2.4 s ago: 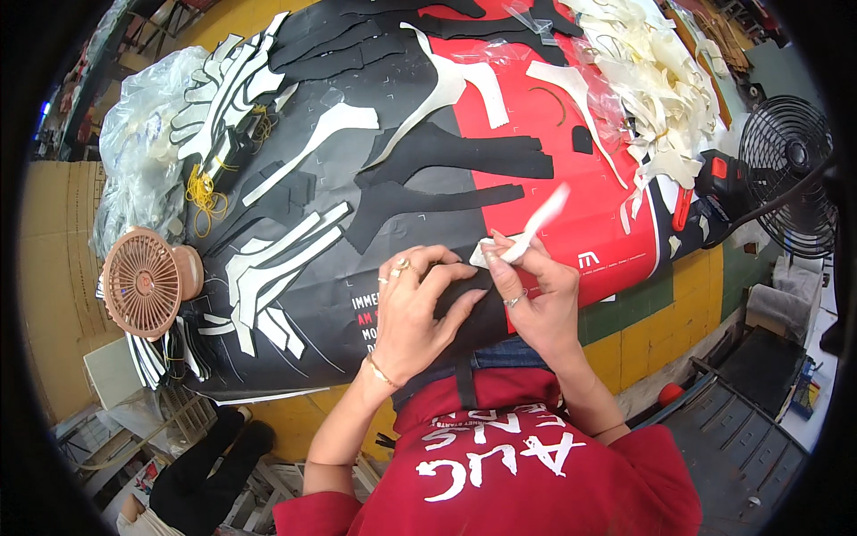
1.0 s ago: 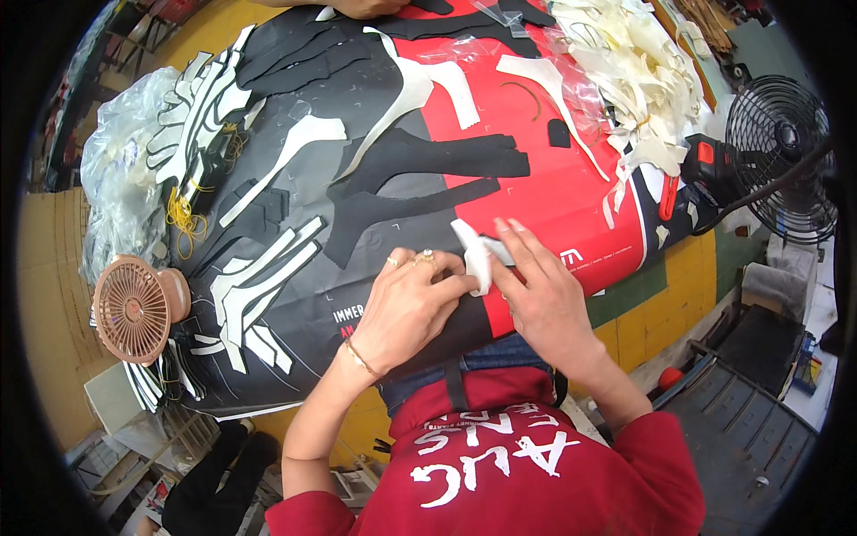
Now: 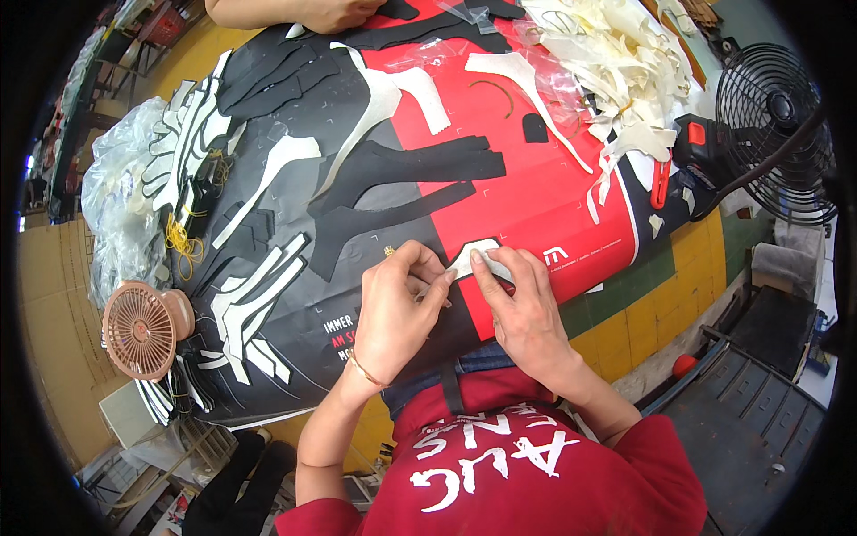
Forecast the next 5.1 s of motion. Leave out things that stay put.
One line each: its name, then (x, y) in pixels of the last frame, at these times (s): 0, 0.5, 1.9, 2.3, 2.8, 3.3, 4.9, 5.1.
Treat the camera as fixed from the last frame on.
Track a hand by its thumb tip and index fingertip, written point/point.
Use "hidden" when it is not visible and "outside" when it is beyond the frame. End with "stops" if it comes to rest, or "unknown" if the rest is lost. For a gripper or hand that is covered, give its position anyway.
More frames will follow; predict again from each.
white Y-shaped fabric piece: (479, 255) (480, 255) (483, 259) (483, 260) (482, 260) (482, 260) (424, 304) (403, 312)
black Y-shaped fabric piece: (479, 249) (480, 249) (484, 258) (484, 260) (483, 260) (483, 260) (425, 303) (404, 311)
left hand: (448, 274)/(436, 279) (451, 276)/(439, 274) (406, 299)/(392, 294) (378, 312)/(371, 314) (378, 307)/(370, 310) (374, 313)/(355, 306) (421, 320)/(408, 305) (405, 336)/(392, 323)
right hand: (502, 300)/(472, 256) (496, 290)/(462, 264) (458, 322)/(418, 293) (463, 318)/(421, 291) (466, 321)/(424, 291) (469, 321)/(423, 291) (432, 341)/(422, 309) (439, 315)/(431, 288)

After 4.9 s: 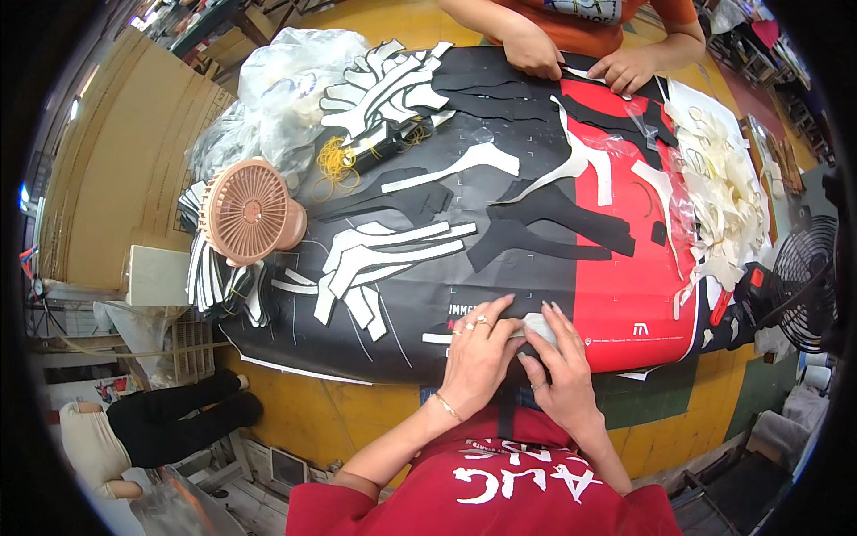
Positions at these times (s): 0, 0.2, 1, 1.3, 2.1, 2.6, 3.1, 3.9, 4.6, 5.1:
white Y-shaped fabric piece: (536, 326) (518, 325) (434, 302) stops
black Y-shaped fabric piece: (536, 326) (518, 325) (434, 302) stops
white Y-shaped fabric piece: (479, 155) (479, 155) (479, 155) (471, 160) (372, 337) (400, 367) (536, 378) (548, 347) (589, 298) (591, 297)
black Y-shaped fabric piece: (412, 198) (412, 198) hidden hidden (403, 187) (398, 200) (586, 315) (587, 294) stops
left hand: (519, 341)/(516, 323) (499, 348)/(497, 332) (458, 163)/(454, 141) (474, 166)/(458, 123) (370, 340)/(370, 328) (397, 369)/(400, 355) (538, 390)/(534, 382) (548, 353)/(544, 353) (570, 303)/(565, 290) (571, 305)/(567, 296)
right hand: (524, 360)/(528, 331) (542, 340)/(548, 316) (534, 199)/(547, 190) (493, 165)/(505, 157) (413, 199)/(435, 179) (388, 216)/(385, 205) (607, 321)/(622, 302) (592, 345)/(606, 308) (605, 305)/(628, 285) (606, 304)/(633, 286)

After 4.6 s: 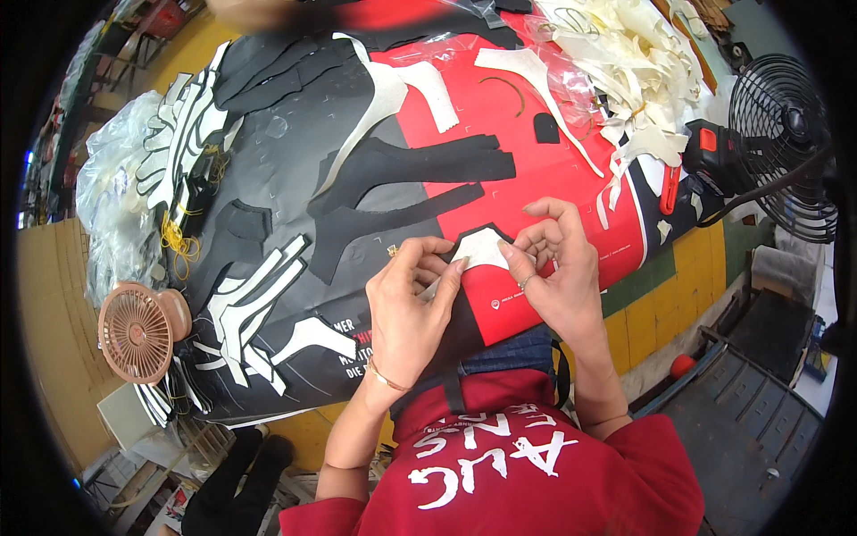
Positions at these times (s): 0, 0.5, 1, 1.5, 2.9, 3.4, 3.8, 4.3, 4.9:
white Y-shaped fabric piece: (479, 249) (482, 245) (483, 244) (490, 245) (478, 243) (472, 244) (468, 247) (464, 249) (461, 252)
left hand: (459, 264)/(446, 251) (462, 265)/(452, 257) (461, 264)/(461, 249) (461, 266)/(461, 249) (427, 282)/(417, 269) (400, 322)/(393, 309) (397, 314)/(386, 301) (384, 319)/(374, 303) (387, 318)/(362, 292)
right hand: (506, 248)/(528, 211) (507, 246)/(536, 210) (506, 245)/(532, 211) (530, 258)/(554, 215) (480, 298)/(451, 269) (477, 300)/(447, 272) (482, 297)/(433, 281) stops

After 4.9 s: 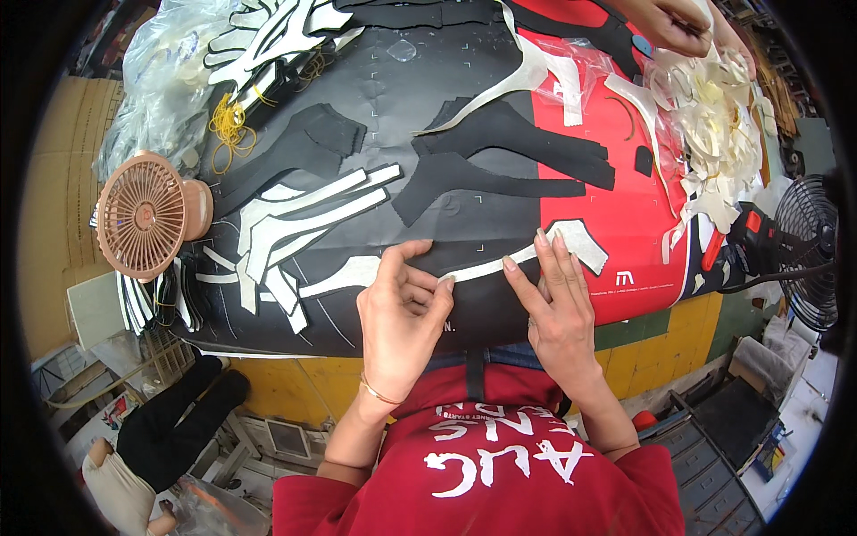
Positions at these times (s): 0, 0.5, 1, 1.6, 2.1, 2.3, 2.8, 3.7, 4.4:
white Y-shaped fabric piece: (564, 237) (563, 243) (563, 243) (551, 289) (314, 266) stops
black Y-shaped fabric piece: (564, 237) (563, 243) (563, 243) (551, 289) (314, 266) stops
black Y-shaped fabric piece: (445, 173) (445, 173) (445, 173) (445, 173) (445, 171) (463, 196) (533, 213) (537, 223) (531, 186)
white Y-shaped fabric piece: (532, 68) (532, 68) (532, 68) (532, 68) (532, 68) (532, 68) (523, 53) (503, 308) (404, 297)
left hand: (447, 281)/(429, 247) (439, 287)/(414, 248) (434, 287)/(432, 257) (498, 302)/(500, 284) (330, 287)/(308, 256) (404, 264)/(391, 233) (503, 72)/(484, 62) (461, 317)/(476, 310) (405, 322)/(387, 268)
right hand: (541, 290)/(506, 259) (475, 315)/(458, 272) (479, 311)/(460, 273) (630, 270)/(631, 248) (481, 186)/(497, 160) (484, 219)/(505, 202) (548, 232)/(559, 211) (503, 294)/(499, 256) (531, 248)/(544, 207)

